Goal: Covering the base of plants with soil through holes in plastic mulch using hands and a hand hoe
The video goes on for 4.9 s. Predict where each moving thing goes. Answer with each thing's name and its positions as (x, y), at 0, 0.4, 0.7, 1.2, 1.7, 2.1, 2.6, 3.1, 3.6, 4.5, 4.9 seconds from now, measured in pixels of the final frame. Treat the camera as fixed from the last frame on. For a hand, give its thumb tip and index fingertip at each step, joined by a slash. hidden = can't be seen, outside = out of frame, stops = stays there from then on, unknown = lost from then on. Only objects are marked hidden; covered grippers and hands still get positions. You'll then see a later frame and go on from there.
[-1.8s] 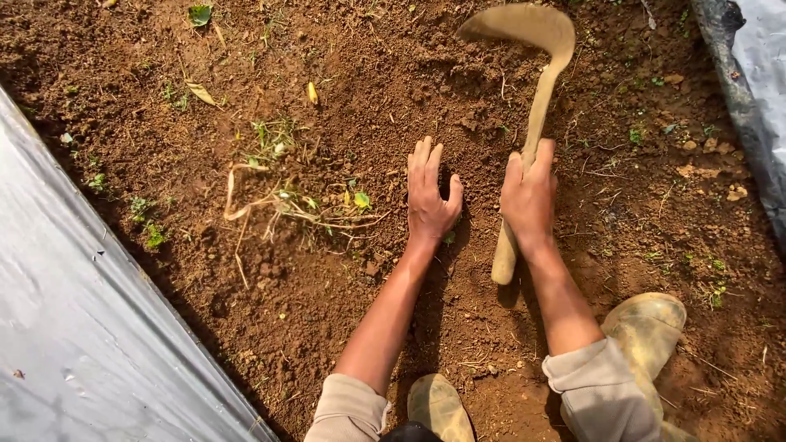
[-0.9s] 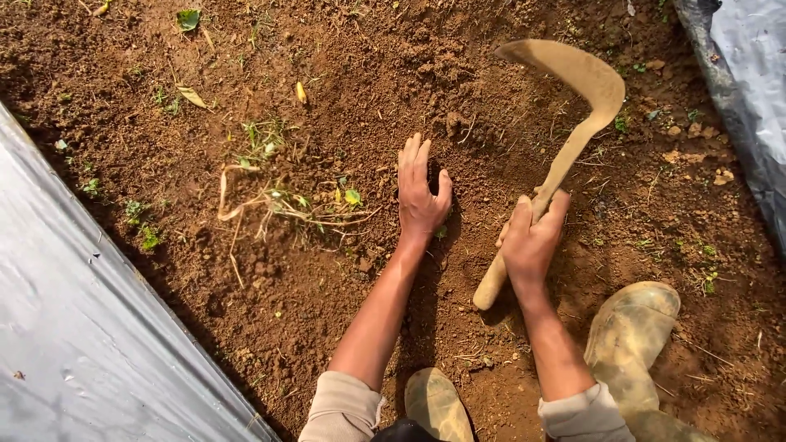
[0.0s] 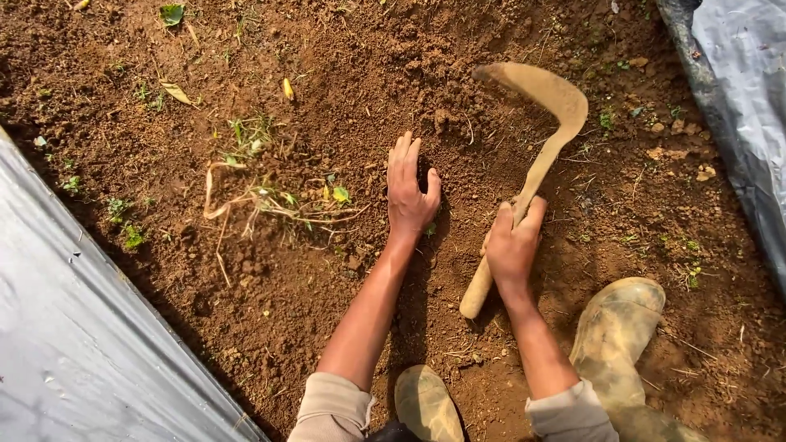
hand hoe with curved blade and wooden handle: (542, 168) (516, 181) (537, 83) (535, 91) (533, 136) (510, 95) (499, 82) (510, 64) (524, 92) (499, 145) (509, 131)
left hand: (430, 169)/(419, 140) (429, 171)/(417, 141) (430, 170)/(419, 140) (434, 167)/(416, 139) (430, 169)/(415, 138) (428, 168)/(415, 137) (430, 169)/(416, 137) (434, 168)/(416, 139) (429, 165)/(405, 136) (428, 166)/(408, 132) (380, 146)/(372, 105)
right hand: (509, 205)/(514, 197) (491, 216)/(496, 204) (516, 118)/(518, 110) (535, 114)/(541, 124) (537, 153)/(538, 160) (507, 123)/(505, 123) (497, 109)/(497, 111) (505, 88)/(508, 96) (527, 118)/(531, 127) (490, 171)/(487, 166) (494, 164)/(487, 160)

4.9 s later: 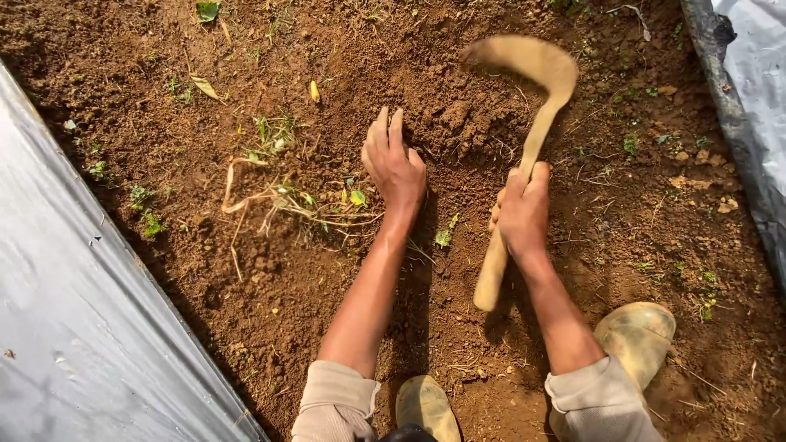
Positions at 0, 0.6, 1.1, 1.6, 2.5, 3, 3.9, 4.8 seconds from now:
hand hoe with curved blade and wooden handle: (533, 147) (512, 169) (512, 168) (540, 106) (550, 129) (537, 158) (457, 257) (469, 264)
left hand: (401, 153)/(397, 113) (384, 125)/(390, 121) (376, 125)/(376, 123) (359, 122)/(358, 125) (364, 123)/(363, 121) (376, 129)/(373, 132) (324, 151)/(321, 143) (441, 102)/(436, 73)
right hand: (515, 179)/(509, 174) (504, 193)/(499, 190) (503, 194)/(498, 190) (525, 138)/(517, 135) (551, 155)/(552, 162) (518, 193)/(514, 190) (460, 278)/(453, 268) (467, 105)/(475, 73)

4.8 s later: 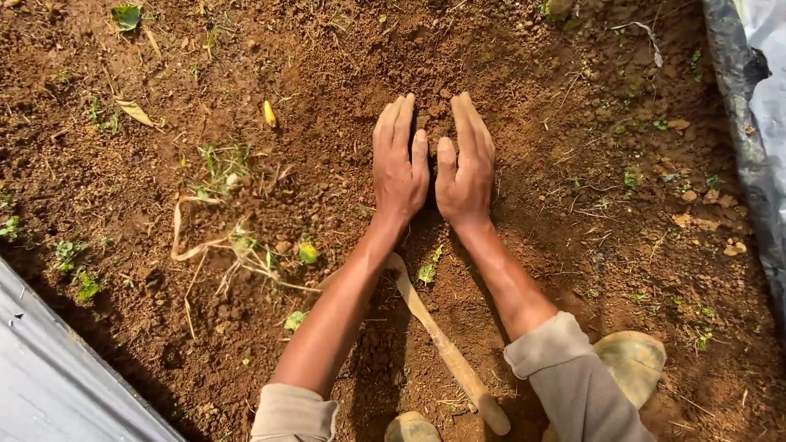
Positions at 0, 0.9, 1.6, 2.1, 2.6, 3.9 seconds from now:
handful of loose brown soil: (434, 129) (423, 137) hidden outside outside outside
right hand: (448, 142)/(456, 99) (466, 132)/(482, 69) unknown

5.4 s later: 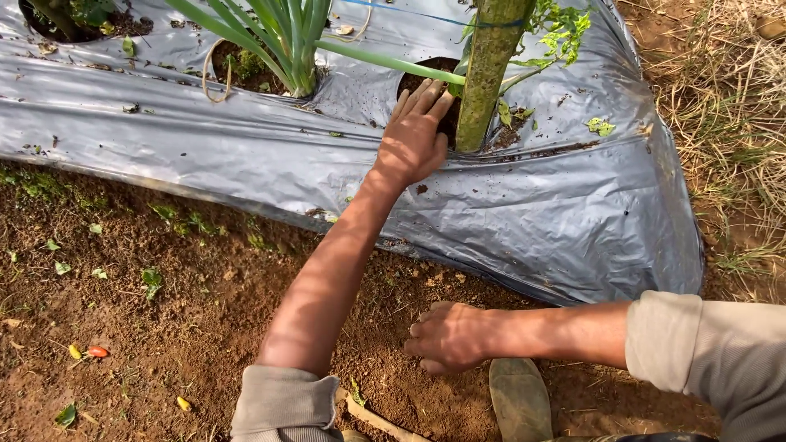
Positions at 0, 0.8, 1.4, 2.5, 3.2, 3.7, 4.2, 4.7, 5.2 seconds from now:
hand hoe with curved blade and wooden handle: (372, 420) (372, 420) (372, 420) (372, 420) (372, 420) (372, 420) (372, 420) outside (282, 329)
left hand: (442, 135)/(453, 98) (421, 140)/(423, 126) (438, 161)/(431, 129) (494, 153)/(457, 114) (459, 159)/(441, 122) (404, 171)/(395, 128) (196, 349)/(169, 345) outside (384, 345)/(345, 321)
right hand: (425, 372)/(408, 349) (434, 370)/(451, 358) (426, 364)/(418, 347) (423, 355)/(420, 341) (430, 352)/(424, 334) (431, 366)/(414, 346) (397, 414)/(406, 395) (359, 398)/(360, 399) (339, 298)/(333, 289)

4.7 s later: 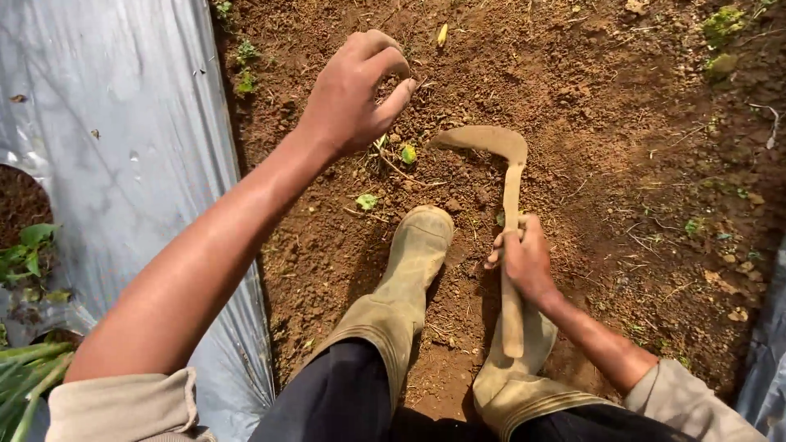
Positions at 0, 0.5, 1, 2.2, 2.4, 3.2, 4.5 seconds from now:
hand hoe with curved blade and wooden handle: (511, 219) (704, 144) (720, 166) (647, 136) (618, 134) (608, 106) (603, 108)
left hand: (414, 85)/(404, 80) (586, 239)/(602, 186) (516, 141)/(505, 100) (430, 122)/(424, 88) (435, 143)/(426, 113) (424, 145)/(428, 159) (415, 151)/(423, 165)
right hand: (507, 226)/(504, 227) (684, 180)/(689, 166) (696, 204)/(703, 193) (636, 173)/(639, 159) (605, 164)/(616, 152) (582, 142)/(587, 114) (582, 155)/(584, 139)

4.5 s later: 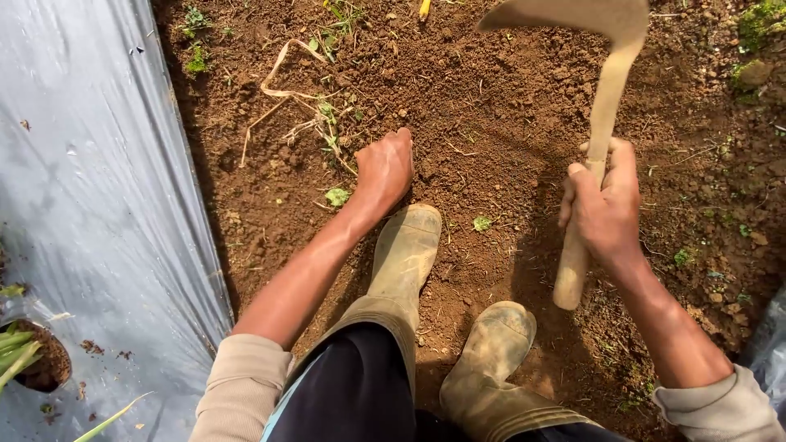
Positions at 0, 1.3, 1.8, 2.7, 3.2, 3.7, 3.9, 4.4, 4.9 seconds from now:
hand hoe with curved blade and wooden handle: (602, 123) (561, 151) (588, 124) (550, 158) (640, 129) (641, 132) (639, 133) (635, 135) (631, 134)
left hand: (394, 144)/(404, 158) (412, 139)/(416, 143) (406, 141)/(402, 157) (405, 150)/(406, 163) (375, 103)/(354, 60) (447, 131)/(432, 87) (467, 128)/(466, 91) (457, 114)/(458, 117) (482, 144)/(490, 112)
right hand: (574, 170)/(579, 150) (543, 192)/(546, 170) (568, 166)/(572, 155) (540, 202)/(540, 184) (611, 172)/(618, 161) (612, 168)/(620, 158) (610, 173)/(616, 156) (607, 180)/(615, 154) (605, 171)/(611, 160)

